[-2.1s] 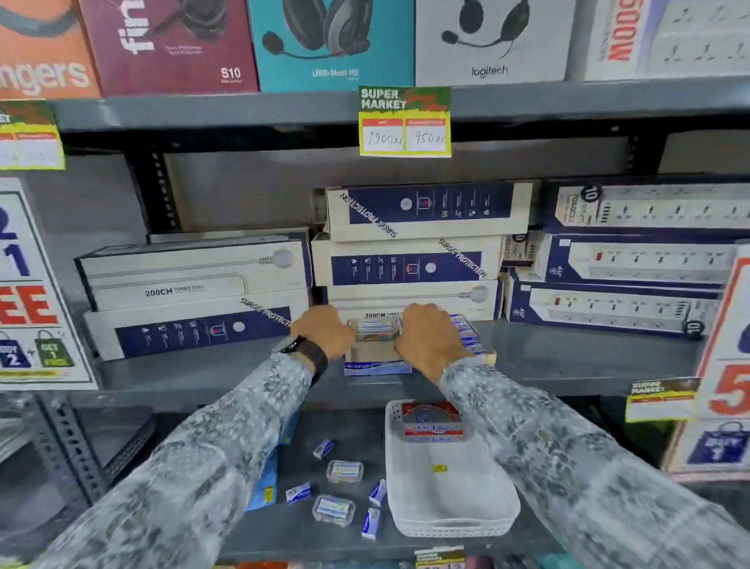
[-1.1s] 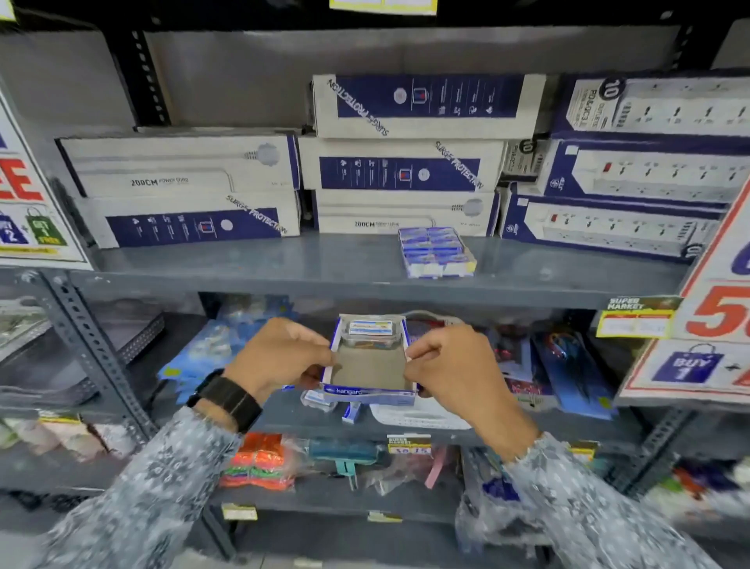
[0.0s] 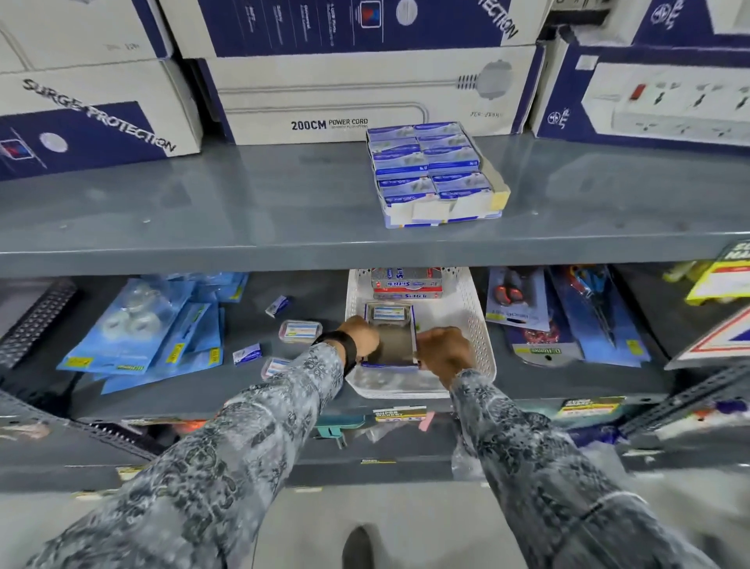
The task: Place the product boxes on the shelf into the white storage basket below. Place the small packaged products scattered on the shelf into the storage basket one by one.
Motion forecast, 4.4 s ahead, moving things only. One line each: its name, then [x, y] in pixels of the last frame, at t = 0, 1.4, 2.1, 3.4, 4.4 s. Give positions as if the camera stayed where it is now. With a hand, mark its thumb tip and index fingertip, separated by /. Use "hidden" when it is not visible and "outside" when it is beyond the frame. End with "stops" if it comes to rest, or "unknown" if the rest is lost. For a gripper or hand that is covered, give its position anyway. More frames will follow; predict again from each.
full blue carton of staple packs: [431, 174] [428, 171] [461, 332] [436, 324] [423, 342]
left hand: [367, 328]/[365, 333] [410, 168]/[377, 188] [416, 322]/[429, 272] [427, 333]/[412, 328] [243, 379]/[229, 353]
right hand: [422, 349]/[415, 347] [443, 166]/[486, 173] [511, 316]/[511, 309] [467, 329]/[470, 319] [305, 377]/[291, 354]

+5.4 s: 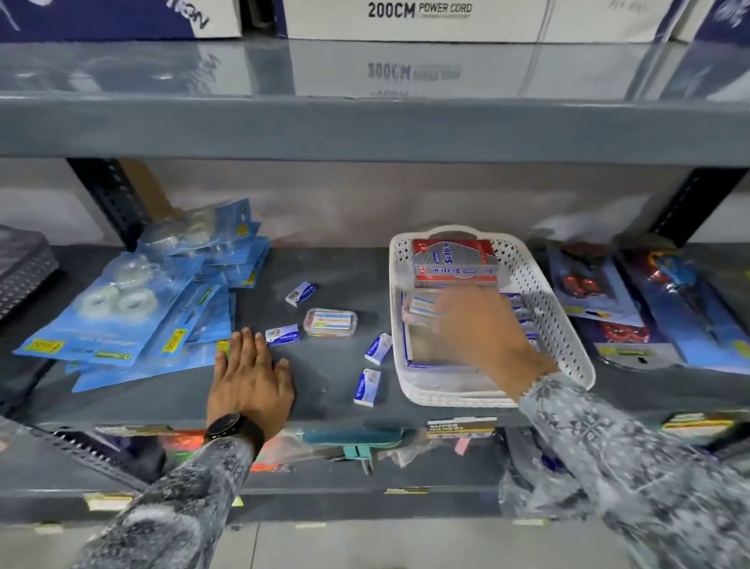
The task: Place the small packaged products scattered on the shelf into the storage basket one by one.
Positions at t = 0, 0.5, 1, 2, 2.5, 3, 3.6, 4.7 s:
small clear plastic case: [422, 309] [427, 325] [444, 325] stops
small clear plastic case: [330, 323] [330, 323] [357, 324] [421, 328] [431, 337] stops
small blue and white staple pack: [367, 387] [367, 387] [367, 387] [367, 387] hidden hidden [458, 299] [485, 334]
right hand: [443, 330]/[434, 315] [449, 347]/[442, 333] [332, 331]/[329, 310] [407, 348]/[438, 324] [359, 383]/[332, 374] [362, 388]/[350, 385] [455, 312]/[462, 293] [318, 335]/[302, 328]

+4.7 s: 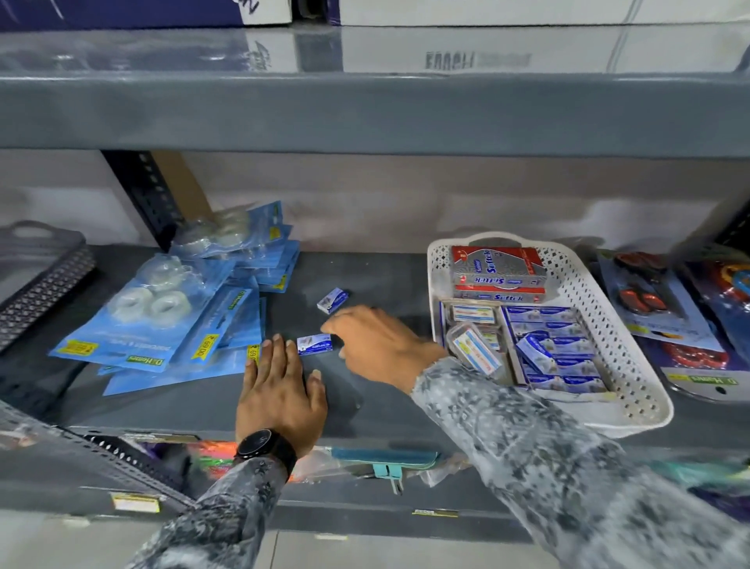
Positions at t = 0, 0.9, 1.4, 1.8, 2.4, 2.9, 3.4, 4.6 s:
small blue and white staple pack: [314, 344] [578, 356] [580, 361] [582, 365] [584, 371] stops
small blue and white staple pack: [333, 300] [333, 300] [333, 300] [333, 300] [326, 306] [407, 283] [552, 367] hidden
left hand: [312, 369]/[286, 337] [353, 363]/[332, 334] stops
right hand: [354, 346]/[336, 338] [610, 365]/[584, 350] [617, 368]/[594, 366] [548, 327]/[531, 317] [348, 308]/[331, 308] [437, 297]/[414, 277] [576, 377]/[556, 359] [399, 360]/[388, 355]

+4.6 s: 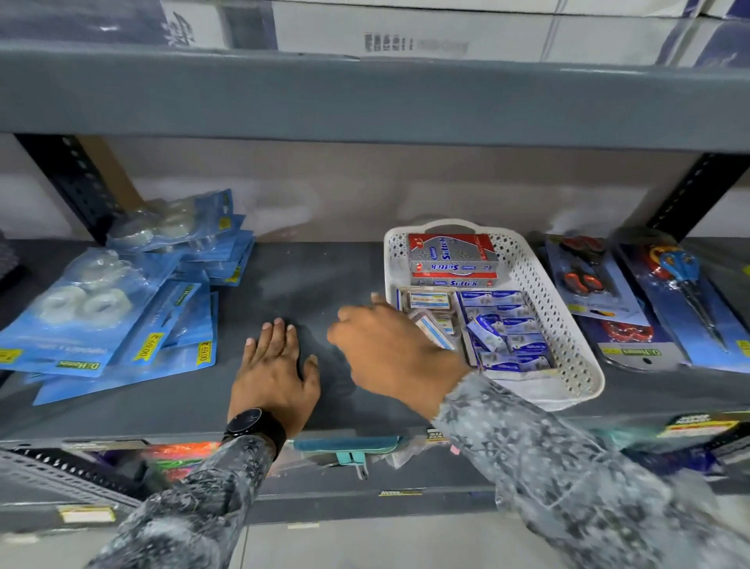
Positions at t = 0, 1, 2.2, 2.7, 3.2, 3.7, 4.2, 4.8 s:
full blue carton of staple packs: [506, 333] [506, 333] [527, 336] [549, 319] [549, 319] [549, 319] [546, 318] [538, 313]
left hand: [309, 355]/[287, 323] [359, 348]/[341, 318] stops
right hand: [354, 349]/[343, 345] [520, 339]/[500, 320] [546, 357]/[526, 362] [463, 334]/[449, 332] [455, 382]/[481, 408] [475, 377]/[500, 394] [540, 380]/[556, 387] [524, 370]/[540, 382]

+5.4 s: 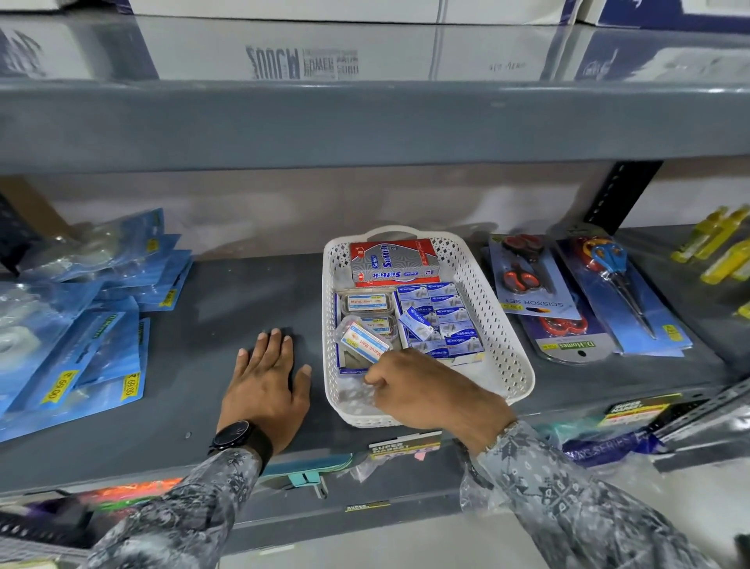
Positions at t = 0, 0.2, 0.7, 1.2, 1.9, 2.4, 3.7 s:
small clear plastic case: [363, 341] [360, 341] [362, 327] [367, 352] [376, 352] stops
right hand: [385, 389]/[378, 395] [381, 344]/[371, 336] [361, 351]/[359, 315] [371, 370]/[364, 337] [419, 333]/[423, 321] [435, 320]/[419, 308] [442, 346]/[420, 339]

